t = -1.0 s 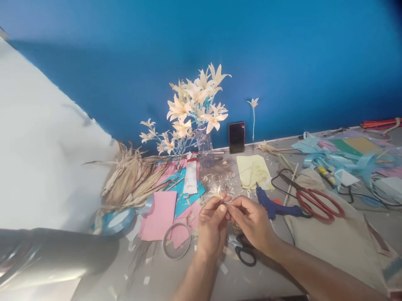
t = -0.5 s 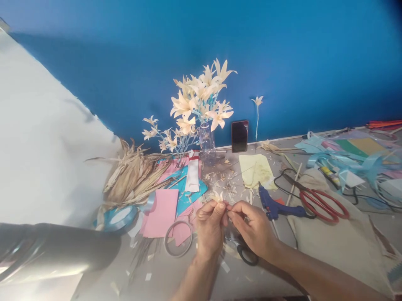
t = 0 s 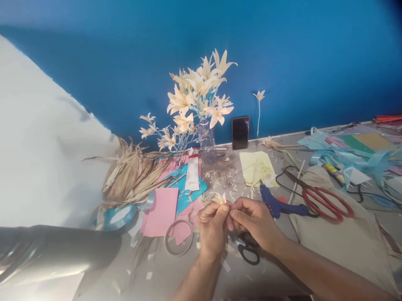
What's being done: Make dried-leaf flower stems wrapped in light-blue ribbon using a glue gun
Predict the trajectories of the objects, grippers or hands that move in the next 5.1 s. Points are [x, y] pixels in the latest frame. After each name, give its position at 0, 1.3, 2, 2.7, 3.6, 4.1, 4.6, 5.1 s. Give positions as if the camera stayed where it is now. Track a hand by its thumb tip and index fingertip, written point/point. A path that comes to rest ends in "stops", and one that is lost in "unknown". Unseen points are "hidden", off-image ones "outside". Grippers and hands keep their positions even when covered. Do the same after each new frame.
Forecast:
small dried-leaf flower on a stem: [220, 199] [229, 208] [229, 206] [228, 211] [222, 208] [221, 209] [225, 216] [226, 215]
left hand: [228, 205]/[232, 210] [234, 209]/[235, 222] [234, 210]/[235, 214] [228, 212]/[230, 214] [229, 213]/[231, 217] [234, 219]/[234, 212] [233, 218]/[240, 220] [233, 217]/[240, 219]
right hand: [228, 211]/[236, 221] [229, 211]/[232, 216] [229, 212]/[232, 214] [231, 209]/[227, 212] [229, 220]/[230, 221] [229, 217]/[234, 221] [230, 216]/[235, 224] [231, 219]/[234, 225]

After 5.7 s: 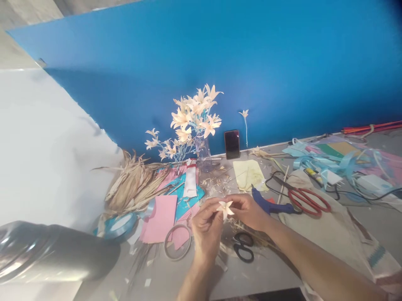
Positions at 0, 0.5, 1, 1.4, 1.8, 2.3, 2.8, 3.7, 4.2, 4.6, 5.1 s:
small dried-leaf flower on a stem: [225, 208] [227, 208] [222, 200] [222, 202] [223, 202] [224, 203] [227, 208] [227, 205] [231, 207] [232, 209] [229, 206]
left hand: [225, 209]/[229, 207] [228, 209]/[235, 209] [226, 201]/[227, 208] [225, 206]/[227, 212] [226, 207]/[227, 216] [219, 205]/[224, 207] [225, 209]/[228, 215] [224, 209]/[229, 216] [227, 211]/[233, 214] [224, 211]/[234, 216] [225, 207]/[231, 214]
right hand: [222, 213]/[225, 214] [224, 210]/[226, 215] [223, 207]/[225, 212] [225, 207]/[225, 210] [226, 204]/[224, 207] [239, 210]/[240, 204] [236, 205]/[232, 210] [241, 202]/[237, 202] [234, 203]/[238, 212] [231, 204]/[239, 212] [233, 194]/[237, 206]

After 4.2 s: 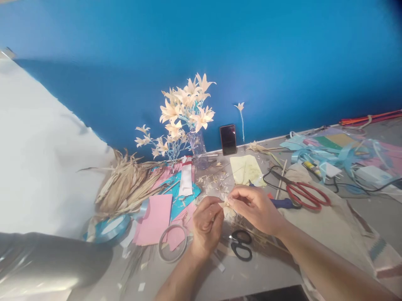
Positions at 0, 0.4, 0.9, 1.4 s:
small dried-leaf flower on a stem: [226, 205] [228, 207] [225, 204] [212, 198]
left hand: [223, 209]/[229, 213] [219, 210]/[230, 215] [220, 205]/[227, 212] [215, 202]/[218, 214]
right hand: [229, 201]/[234, 210] [227, 202]/[235, 210] [228, 192]/[233, 204] [224, 209]/[219, 210]

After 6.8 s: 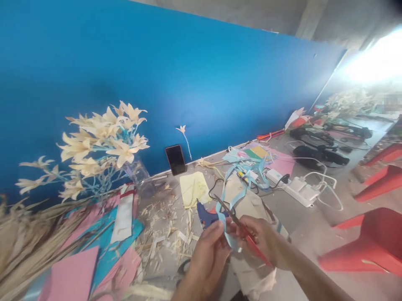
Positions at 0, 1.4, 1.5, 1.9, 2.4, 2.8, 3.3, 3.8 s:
light-blue ribbon strip: [224, 219] [274, 264] [258, 251] [219, 246] outside outside [195, 271] [177, 279]
small black-handled scissors: [184, 268] [184, 268] [184, 268] [183, 275] [182, 283] [188, 277] outside outside
left hand: [226, 223]/[230, 223] [252, 236]/[258, 233] [249, 254]/[251, 262] [199, 265]/[207, 282] outside outside [169, 288]/[170, 267] [145, 282]/[172, 285]

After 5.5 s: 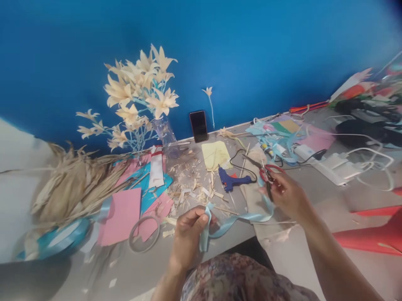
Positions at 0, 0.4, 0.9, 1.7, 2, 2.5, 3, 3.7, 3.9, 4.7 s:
small dried-leaf flower on a stem: hidden hidden hidden hidden hidden hidden [178, 172] [175, 173] [181, 175] [181, 160]
light-blue ribbon strip: [230, 222] [235, 220] [220, 231] [204, 240] [193, 236] [216, 231] [209, 228] [209, 231] [212, 234] [209, 237]
small black-handled scissors: [267, 179] [266, 173] [247, 181] [210, 198] stops
left hand: [210, 213]/[213, 222] [218, 203]/[219, 213] [193, 208]/[197, 213] [179, 225]/[181, 232] [189, 216]/[186, 219] [182, 201]/[187, 204] [176, 191]/[178, 193] [189, 182]/[188, 193] [198, 187]/[199, 193] [197, 176]/[192, 180]
right hand: [261, 188]/[264, 181] [264, 182]/[275, 187] unknown

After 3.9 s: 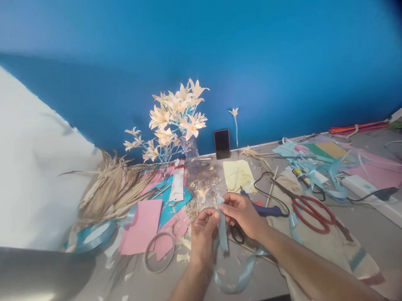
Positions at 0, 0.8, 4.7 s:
small dried-leaf flower on a stem: [202, 194] [205, 178] [220, 154]
light-blue ribbon strip: [232, 276] [228, 279] [219, 175]
dark blue glue gun: [261, 209] [252, 207] [257, 159]
left hand: [219, 211]/[219, 218] [219, 199]/[213, 201] [221, 160]/[220, 159]
right hand: [218, 205]/[222, 209] [260, 210]/[259, 205] [252, 164]/[257, 164]

